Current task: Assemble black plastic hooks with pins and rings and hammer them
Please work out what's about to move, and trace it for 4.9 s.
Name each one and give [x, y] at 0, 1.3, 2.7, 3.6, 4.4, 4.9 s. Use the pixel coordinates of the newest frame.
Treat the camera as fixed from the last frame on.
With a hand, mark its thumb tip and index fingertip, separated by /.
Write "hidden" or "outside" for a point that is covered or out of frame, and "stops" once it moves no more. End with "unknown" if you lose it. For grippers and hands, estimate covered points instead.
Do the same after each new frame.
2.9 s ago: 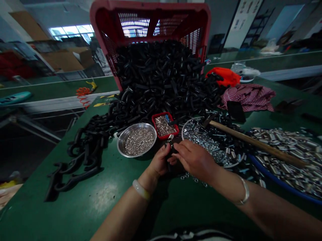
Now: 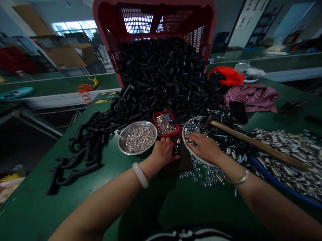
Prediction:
wooden-handled hammer: [250, 140] [228, 150] [211, 152] [232, 136] [239, 139] [239, 139]
black plastic hook with metal fitting: [175, 149] [174, 147] [173, 148] [175, 144] [197, 142] [185, 139]
left hand: [182, 160]/[174, 150] [174, 140]/[173, 138] [180, 153]/[171, 144] [184, 149]/[171, 136] [176, 120]/[182, 114] [178, 125]/[179, 113]
right hand: [191, 140]/[188, 134] [223, 149]/[223, 144] [211, 159]/[205, 143] [220, 137]/[221, 129] [201, 129]/[200, 133] [192, 123]/[189, 124]

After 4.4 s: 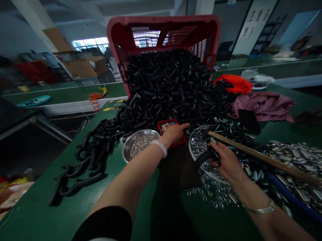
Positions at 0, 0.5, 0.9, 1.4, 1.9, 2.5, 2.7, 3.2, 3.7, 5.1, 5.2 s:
black plastic hook with metal fitting: [205, 156] [193, 153] [181, 152] [183, 155] [182, 157] [182, 162] [182, 164] [179, 170] stops
short black plastic lever: [184, 132] [187, 133] [176, 137] [178, 140] [182, 146] [181, 147] [181, 150] [178, 158] [177, 155] stops
left hand: [182, 130]/[188, 124] [185, 139]/[186, 125] [181, 137]/[178, 141] [180, 139]/[180, 142] [181, 144]/[182, 150] [196, 176]/[178, 144] [193, 178]/[177, 145] [185, 186]/[178, 151] [184, 176]/[177, 149] [174, 157]/[177, 152] [174, 157]/[178, 156]
right hand: [210, 142]/[209, 145] [200, 136]/[197, 137] [189, 141]/[189, 142] [186, 147]/[191, 148] [182, 151]/[184, 151] [181, 149]/[180, 149] [180, 149]/[179, 149] [180, 139]/[179, 138] [177, 134]/[176, 135] [188, 158]/[183, 157] [189, 160]/[183, 158]

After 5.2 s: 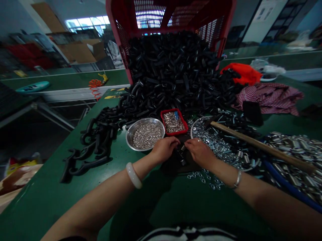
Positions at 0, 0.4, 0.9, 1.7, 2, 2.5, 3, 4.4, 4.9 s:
wooden-handled hammer: [253, 142] [253, 142] [253, 142] [251, 148] [245, 147] [225, 163] [262, 152] [250, 150] [250, 150]
short black plastic lever: [181, 142] [180, 143] [180, 145] [178, 147] [176, 147] [174, 148] [178, 147] [172, 143] [173, 143]
small blue tool: [177, 115] [177, 115] [177, 115] [177, 115] [177, 115] [177, 115] [177, 115] [174, 110] [197, 132]
left hand: [176, 144]/[180, 143] [179, 147]/[177, 146] [185, 159]/[178, 150] [181, 170]/[177, 144] [179, 171]/[176, 144] [179, 171]/[176, 144] [182, 165]/[177, 149] [173, 148]/[173, 136] [173, 148]/[173, 136]
right hand: [190, 147]/[184, 145] [191, 150]/[185, 144] [193, 151]/[185, 144] [235, 142]/[242, 142] [239, 148]/[238, 140] [229, 167]/[220, 152] [232, 145]/[227, 137] [175, 115]/[176, 114] [187, 138]/[191, 135]

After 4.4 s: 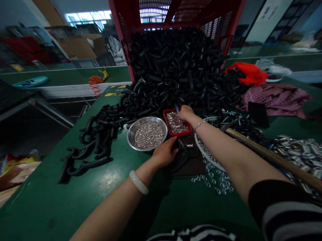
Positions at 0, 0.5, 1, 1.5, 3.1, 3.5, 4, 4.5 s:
short black plastic lever: [176, 144] [176, 144] [175, 144] [176, 145] [170, 151] [170, 151] [170, 151] hidden
small blue tool: [178, 110] [204, 134] [203, 137] [202, 135] [175, 117] stops
left hand: [177, 150]/[177, 137] [177, 150]/[177, 137] [177, 150]/[176, 137] [177, 150]/[176, 137] [151, 141]/[150, 139] [151, 139]/[150, 138] [153, 137]/[152, 136] [180, 146]/[180, 145]
right hand: [178, 115]/[179, 114] [193, 140]/[197, 137] [190, 141]/[194, 140] [188, 141]/[193, 139] unknown

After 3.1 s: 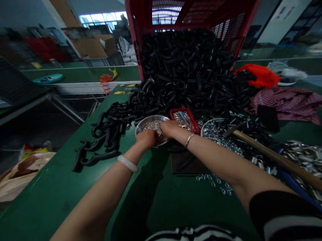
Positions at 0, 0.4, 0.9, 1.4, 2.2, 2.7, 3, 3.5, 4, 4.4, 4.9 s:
black plastic hook with metal fitting: [187, 161] [187, 161] [187, 161] [188, 156] [188, 155] [188, 155] [188, 155] [188, 155] [187, 158] stops
left hand: [158, 138]/[157, 137] [158, 136]/[157, 135] [160, 134]/[159, 134] [186, 144]/[187, 143] [187, 144]/[187, 143] [187, 144]/[186, 143] [186, 144]/[186, 143] [186, 144]/[186, 144] [190, 137]/[188, 136] [188, 138]/[187, 141] [181, 147]/[181, 145]

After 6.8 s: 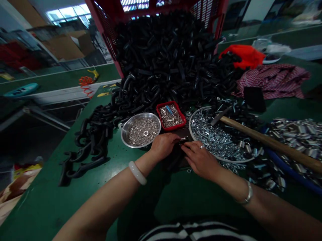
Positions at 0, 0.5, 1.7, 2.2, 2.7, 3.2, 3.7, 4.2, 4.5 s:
wooden-handled hammer: [265, 139] [265, 139] [263, 142] [233, 148] [224, 154] [221, 152] [215, 157] [260, 140] [272, 139]
black plastic hook with metal fitting: [178, 153] [177, 153] [177, 148] [176, 149] [176, 149] [175, 151] [172, 150] [134, 171] [128, 165]
short black plastic lever: hidden hidden hidden hidden hidden [168, 138] [166, 137] [126, 165] hidden
left hand: [176, 141]/[180, 139] [176, 141]/[178, 141] [181, 159]/[179, 142] [175, 150]/[178, 142] [175, 151]/[178, 142] [166, 147]/[169, 141] [166, 146]/[169, 141] [123, 175]/[127, 168] [130, 164]/[130, 157]
right hand: [188, 156]/[180, 147] [188, 156]/[181, 146] [258, 148]/[254, 136] [237, 163]/[229, 141] [232, 161]/[218, 143] [225, 165]/[214, 144] [220, 162]/[208, 144] [259, 140]/[253, 133] [239, 125]/[236, 122]

